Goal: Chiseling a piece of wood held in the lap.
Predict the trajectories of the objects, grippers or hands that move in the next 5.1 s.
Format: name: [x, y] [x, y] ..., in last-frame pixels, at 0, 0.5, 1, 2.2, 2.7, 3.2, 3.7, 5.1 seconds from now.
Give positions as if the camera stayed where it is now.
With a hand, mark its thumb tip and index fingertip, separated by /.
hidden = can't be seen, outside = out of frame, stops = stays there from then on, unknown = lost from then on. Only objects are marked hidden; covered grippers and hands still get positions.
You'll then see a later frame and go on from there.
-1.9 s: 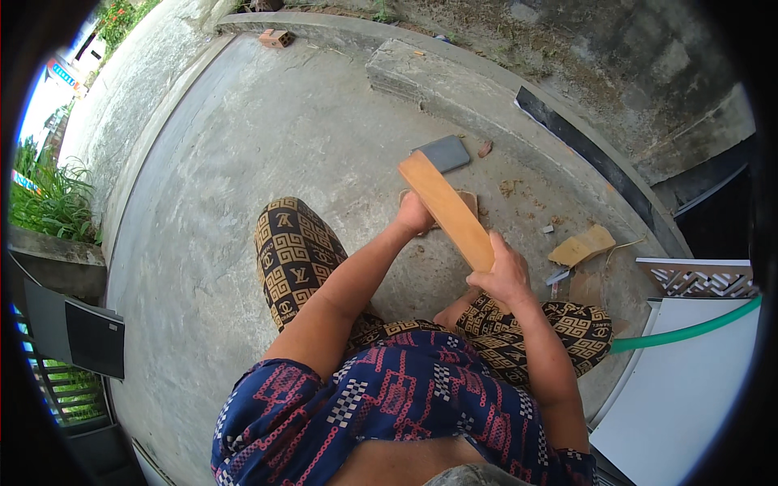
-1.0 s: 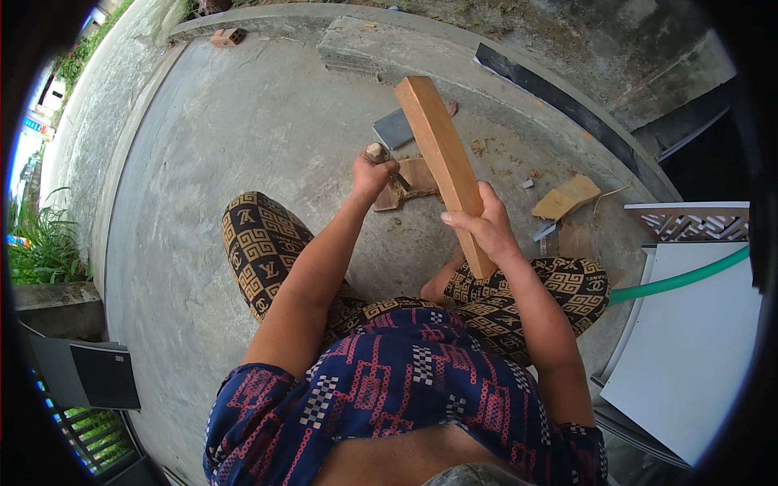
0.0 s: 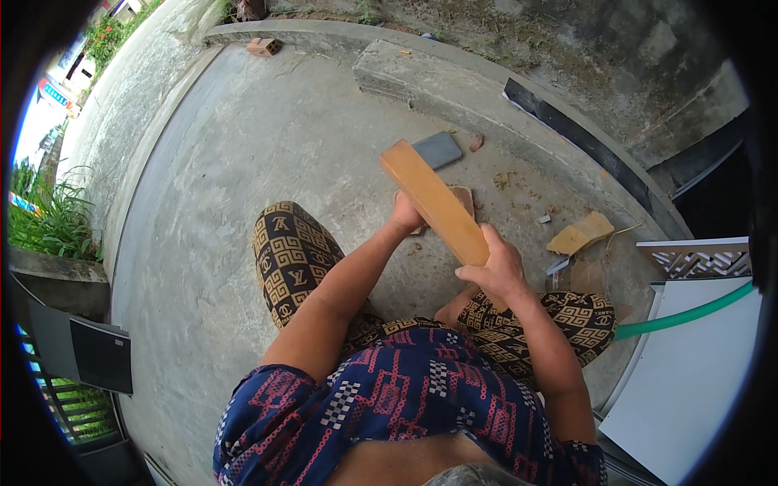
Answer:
long wooden block mallet: [440, 209] [448, 206] [470, 203] [439, 192] [480, 193] [453, 188] [446, 206] [444, 207]
left hand: [439, 199]/[433, 186] [438, 202]/[434, 185] [426, 194]/[422, 185] [429, 194]/[421, 181] [425, 187]/[418, 188] [438, 197]/[426, 182] [438, 198]/[430, 186] [443, 203]/[437, 191]
right hand: [465, 267]/[480, 232] [465, 265]/[482, 223] [474, 254]/[488, 224] [466, 260]/[482, 218] [472, 240]/[490, 212] [471, 256]/[490, 219] [469, 261]/[487, 221] [470, 265]/[485, 226]

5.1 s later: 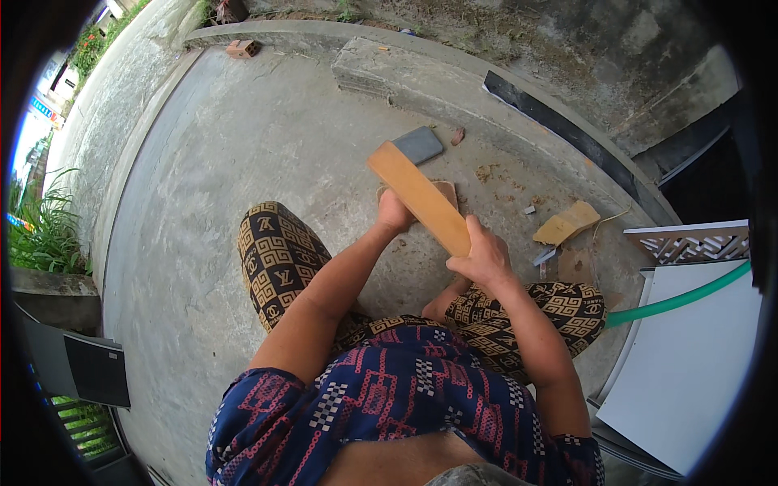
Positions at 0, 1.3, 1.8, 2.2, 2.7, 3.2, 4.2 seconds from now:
long wooden block mallet: [424, 203] [443, 196] [427, 201] [427, 200] [433, 215] [450, 192] [438, 187]
wooden-handled chisel: hidden [404, 186] hidden hidden hidden [401, 183] [418, 195]

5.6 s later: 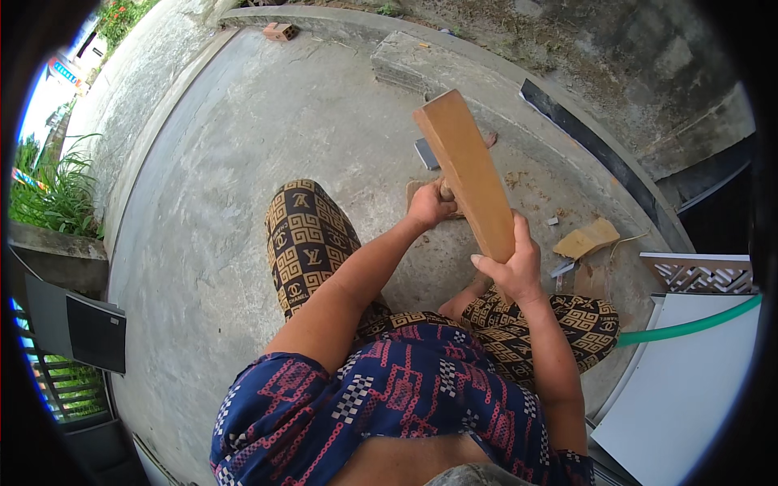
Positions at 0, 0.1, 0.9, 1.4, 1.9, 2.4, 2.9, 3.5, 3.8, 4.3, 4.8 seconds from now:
long wooden block mallet: [470, 182] [474, 186] [505, 199] [457, 206] [463, 203] [469, 206] [484, 186] [479, 198] [496, 182] [485, 189] [482, 208]
wooden-handled chisel: [446, 191] [447, 191] [430, 182] [433, 186] [435, 190] [435, 188] [444, 184] [453, 185] [454, 186] [450, 186] [447, 183]
left hand: [454, 206]/[450, 186] [454, 207]/[450, 185] [441, 195]/[434, 188] [448, 196]/[442, 186] [450, 201]/[443, 183] [448, 201]/[441, 184] [451, 202]/[445, 183] [457, 205]/[450, 187] [456, 206]/[450, 187] [456, 205]/[451, 187] [458, 200]/[452, 181]
right hand: [478, 259]/[502, 217] [479, 255]/[505, 216] [494, 234]/[507, 216] [481, 261]/[497, 226] [481, 262]/[498, 224] [483, 259]/[503, 228] [485, 255]/[501, 215] [489, 255]/[505, 218] [487, 256]/[505, 218] stops

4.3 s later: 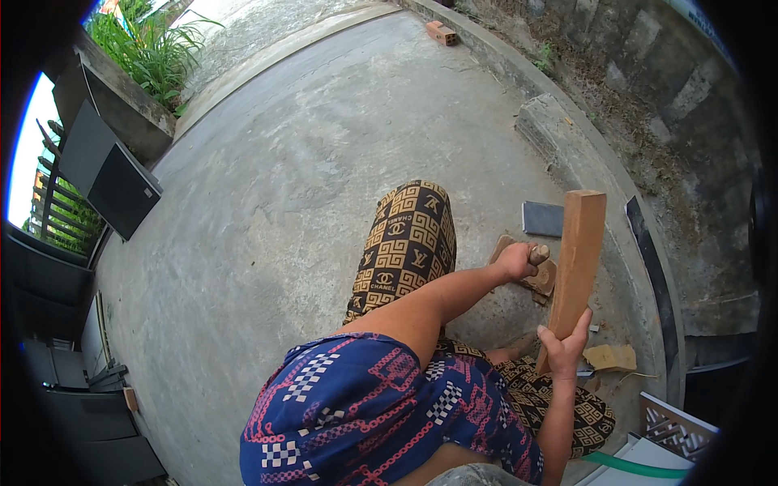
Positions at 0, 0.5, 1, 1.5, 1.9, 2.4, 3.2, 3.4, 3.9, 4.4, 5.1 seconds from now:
long wooden block mallet: [575, 275] [562, 289] [548, 289] [549, 287] [554, 289] [553, 289] [579, 279] [558, 288] [564, 283] [582, 278] [566, 285]
right hand: [544, 329]/[573, 306] [542, 330]/[568, 307] [536, 333]/[559, 309] [535, 332]/[560, 305] [541, 332]/[561, 312] [538, 331]/[558, 311] [546, 328]/[574, 304] stops

